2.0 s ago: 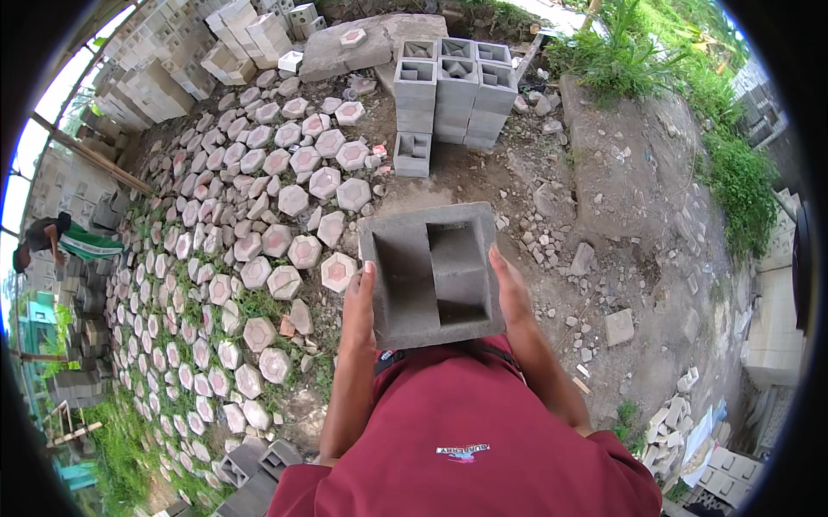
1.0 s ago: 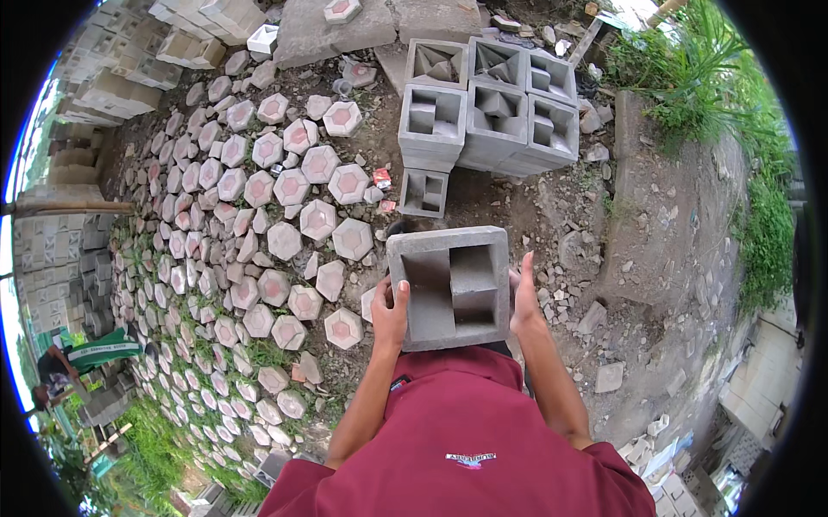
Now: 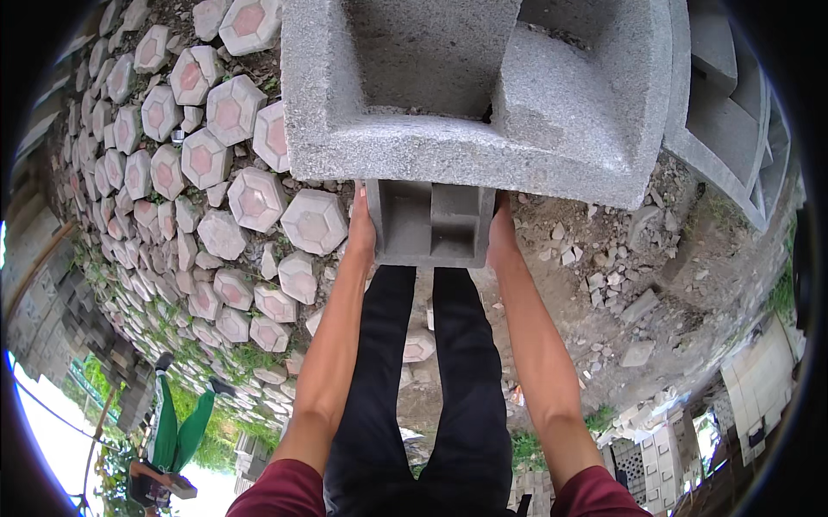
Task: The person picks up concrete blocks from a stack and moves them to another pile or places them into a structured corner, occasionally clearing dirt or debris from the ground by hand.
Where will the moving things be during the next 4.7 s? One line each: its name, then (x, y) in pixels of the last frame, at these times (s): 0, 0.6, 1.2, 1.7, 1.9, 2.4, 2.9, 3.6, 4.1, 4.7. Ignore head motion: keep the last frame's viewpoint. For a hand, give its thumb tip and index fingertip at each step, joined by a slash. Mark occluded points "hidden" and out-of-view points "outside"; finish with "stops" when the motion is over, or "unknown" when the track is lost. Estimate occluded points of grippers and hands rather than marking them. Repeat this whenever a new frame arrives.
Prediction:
square concrete ventilation block with stepped openings: (431, 222) (428, 210) (425, 217) (429, 189) (445, 181) (445, 181) (445, 181) hidden hidden hidden
left hand: (365, 188)/(381, 183) (357, 169)/(367, 167) (363, 171)/(361, 165) (359, 148)/(367, 153) (362, 178)/(373, 172) outside/(641, 465) (654, 494)/(645, 482) (620, 495)/(615, 486) (605, 494)/(601, 486) (555, 511)/(550, 505)
right hand: (502, 188)/(478, 189) (498, 172)/(498, 175) (494, 165)/(496, 163) (500, 153)/(491, 156) (509, 181)/(495, 178) (605, 486)/(587, 453) (590, 504)/(590, 488) (570, 510)/(573, 499) outside/(559, 509) outside/(518, 509)

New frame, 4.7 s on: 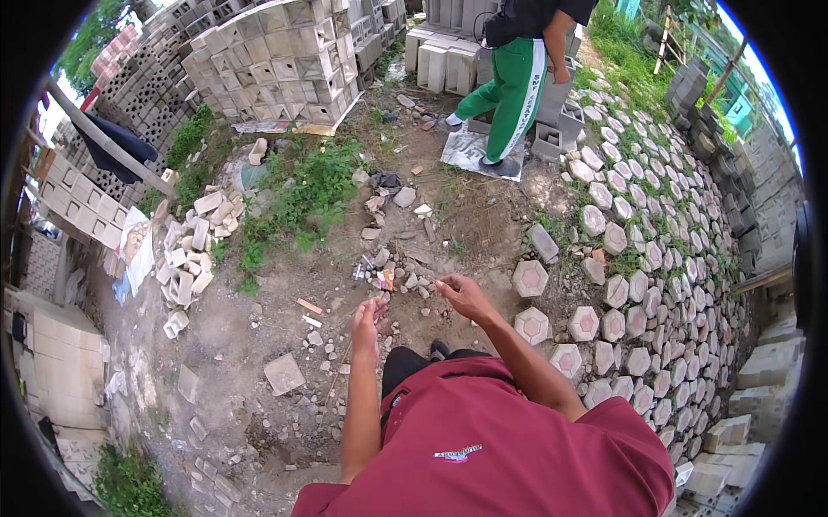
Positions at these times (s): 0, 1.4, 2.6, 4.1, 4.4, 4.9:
square concrete ventilation block with stepped openings: hidden (493, 48) (493, 48) (485, 64) (478, 49) (480, 23)
left hand: (370, 302)/(379, 299) (453, 69)/(458, 77) (436, 16)/(439, 22) (503, 58)/(498, 68) (497, 43)/(491, 53) (505, 22)/(500, 29)
right hand: (440, 283)/(439, 287) (500, 75)/(495, 80) (492, 33)/(483, 42) (502, 72)/(498, 80) (489, 58)/(487, 64) (483, 20)/(485, 30)

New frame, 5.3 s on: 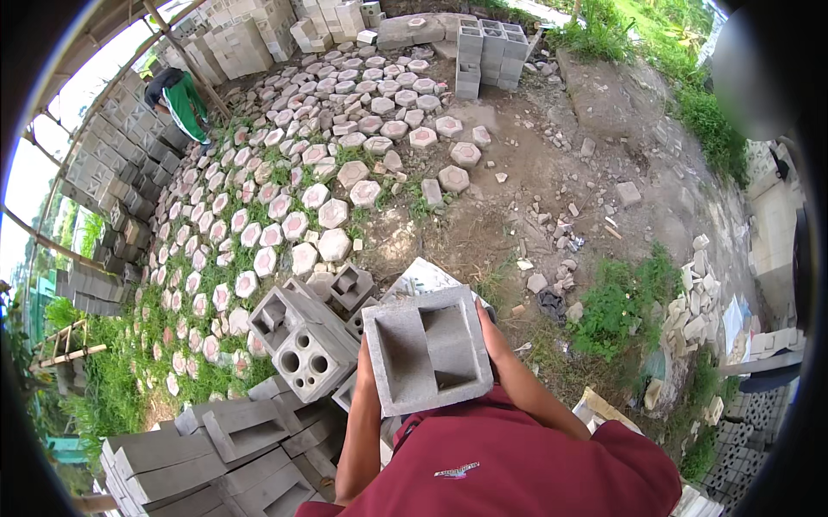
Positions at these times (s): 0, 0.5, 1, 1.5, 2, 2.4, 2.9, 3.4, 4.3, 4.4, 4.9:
square concrete ventilation block with stepped openings: (427, 349) (528, 215) (545, 126) (535, 73) (511, 56) (491, 38) (483, 21) (481, 22) (470, 62) (470, 63) (470, 70)
left hand: (368, 327)/(392, 322) (474, 189)/(489, 194) (512, 98)/(524, 108) (507, 55)/(519, 65) (484, 43)/(495, 51) (467, 30)/(475, 39) (460, 16)/(468, 24) (460, 21)/(467, 29) (453, 64)/(460, 70) (452, 64)/(459, 71) (454, 72)/(456, 77)
right hand: (481, 299)/(454, 305) (573, 182)/(547, 188) (584, 115)/(565, 118) (570, 67)/(553, 71) (534, 51)/(521, 54) (512, 35)/(500, 40) (505, 20)/(493, 25) (500, 23)/(489, 27) (486, 64)/(481, 71) (486, 65)/(481, 72) (486, 71)/(482, 77)

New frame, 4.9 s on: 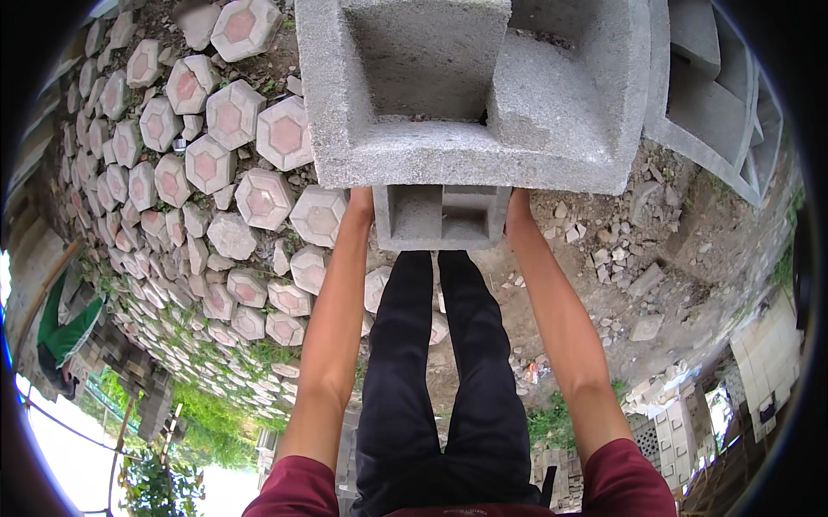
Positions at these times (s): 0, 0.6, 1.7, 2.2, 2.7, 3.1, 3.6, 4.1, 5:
square concrete ventilation block with stepped openings: (440, 213) (434, 147) stops
left hand: (370, 155)/(385, 151) (339, 196)/(368, 181) (687, 489)/(679, 463) (656, 472)/(647, 462) (648, 457)/(641, 450) (610, 468)/(605, 462) (551, 497)/(546, 494) (499, 499)/(495, 496) (445, 512)/(442, 509)
right hand: (518, 160)/(494, 159) (554, 182)/(525, 177) (654, 490)/(651, 469) (610, 482)/(611, 466) (604, 473)/(598, 468) (573, 487)/(566, 480) (527, 508)/(523, 503) (480, 506)/(476, 500) (417, 511)/(419, 505)

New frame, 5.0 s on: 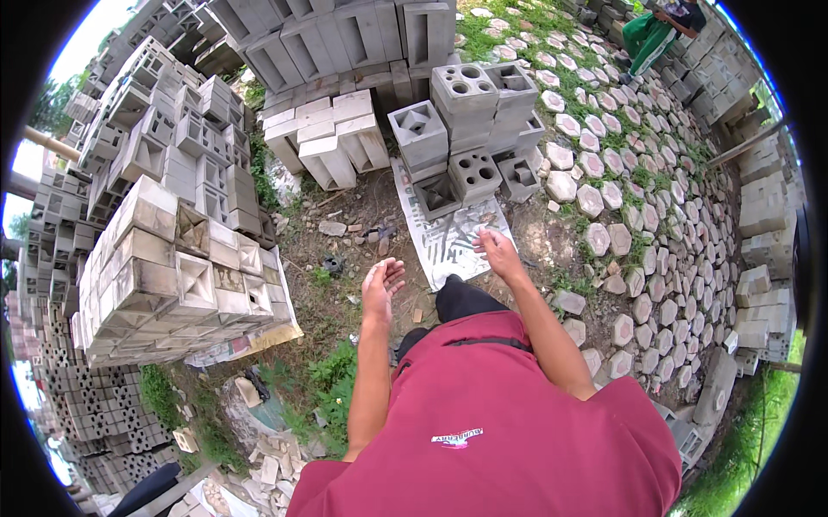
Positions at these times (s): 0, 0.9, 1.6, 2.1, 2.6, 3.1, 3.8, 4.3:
square concrete ventilation block with wedge pattern: (418, 129) (418, 129) (420, 143) (405, 135) (429, 192) (504, 329) (620, 412) (638, 448)
left hand: (381, 263)/(392, 261) (381, 101)/(383, 115) (419, 118)/(420, 134) (405, 107)/(406, 124) (445, 150)/(442, 172) (543, 287)/(525, 307) (654, 382)/(639, 394) (666, 421)/(653, 430)
right hand: (483, 231)/(476, 238) (453, 126)/(444, 141) (448, 154)/(441, 154) (438, 151)/(435, 155) (453, 246)/(451, 234) (488, 398)/(493, 386) (602, 466)/(597, 454) (626, 489)/(621, 481)

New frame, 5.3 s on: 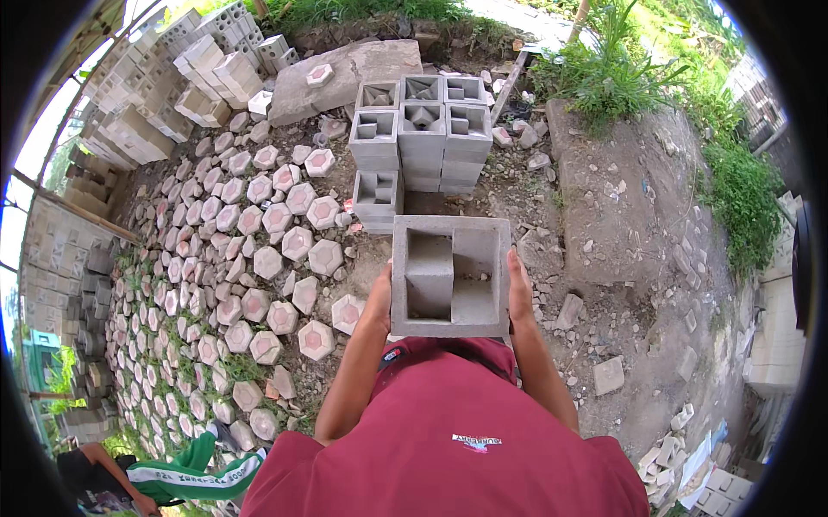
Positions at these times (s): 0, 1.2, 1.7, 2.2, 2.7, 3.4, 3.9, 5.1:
square concrete ventilation block with wedge pattern: (450, 277) (356, 205) (363, 221) (373, 202) stops
left hand: (391, 254)/(417, 259) (327, 187)/(345, 194) (334, 223)/(346, 227) (346, 192)/(355, 199) (351, 191)/(359, 196) (353, 188)/(363, 194) (353, 184)/(364, 189) (352, 182)/(360, 186)
right hand: (515, 251)/(498, 248) (397, 191)/(387, 197) (394, 195)/(393, 202) (402, 189)/(394, 194) (407, 189)/(399, 194) (406, 181)/(402, 192) (408, 169)/(402, 183) (409, 176)/(405, 189)

